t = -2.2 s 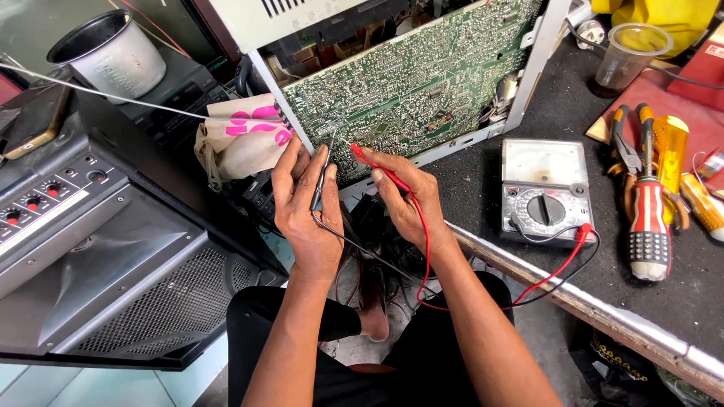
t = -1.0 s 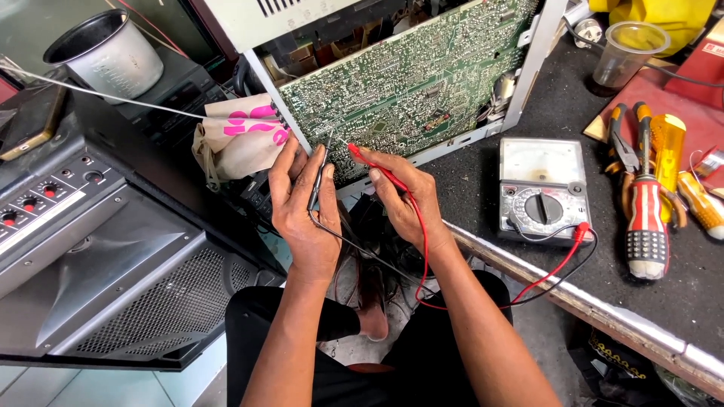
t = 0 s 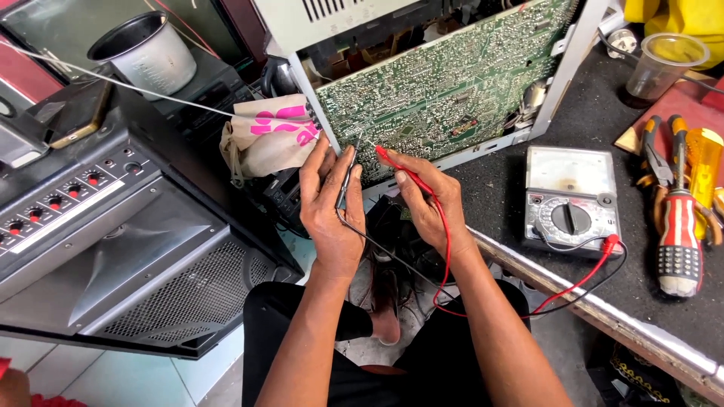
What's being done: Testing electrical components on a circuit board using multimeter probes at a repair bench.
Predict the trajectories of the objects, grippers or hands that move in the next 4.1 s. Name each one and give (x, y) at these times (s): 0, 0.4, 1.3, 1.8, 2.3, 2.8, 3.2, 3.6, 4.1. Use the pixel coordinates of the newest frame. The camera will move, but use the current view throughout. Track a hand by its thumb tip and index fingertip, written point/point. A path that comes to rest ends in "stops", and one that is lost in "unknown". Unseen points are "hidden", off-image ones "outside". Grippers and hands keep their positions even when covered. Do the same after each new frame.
red multimeter probe: (404, 171) (403, 170) (405, 171) (404, 172) (404, 171) (405, 169) (400, 167) (418, 162) (426, 172)
right hand: (399, 176)/(388, 159) (399, 175)/(390, 158) (400, 174)/(389, 158) (400, 174)/(389, 158) (398, 175)/(389, 158) (398, 174)/(390, 155) (392, 173)/(385, 148) (409, 164)/(400, 145) (416, 173)/(404, 156)

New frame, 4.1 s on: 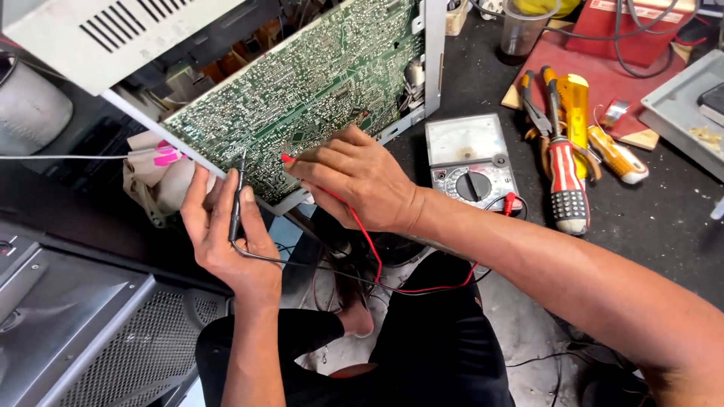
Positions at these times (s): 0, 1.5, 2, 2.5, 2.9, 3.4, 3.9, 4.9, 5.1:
black multimeter probe: (238, 201) (263, 199) (263, 198) (258, 196) (261, 196) stops
red multimeter probe: (316, 181) (345, 166) (325, 177) stops
left hand: (243, 193)/(231, 171) (269, 191)/(263, 170) (271, 189)/(262, 169) (266, 189)/(259, 168) (269, 186)/(262, 165) stops
right hand: (304, 184)/(288, 170) (327, 161)/(320, 150) (310, 176)/(302, 162) (306, 175)/(297, 158) stops

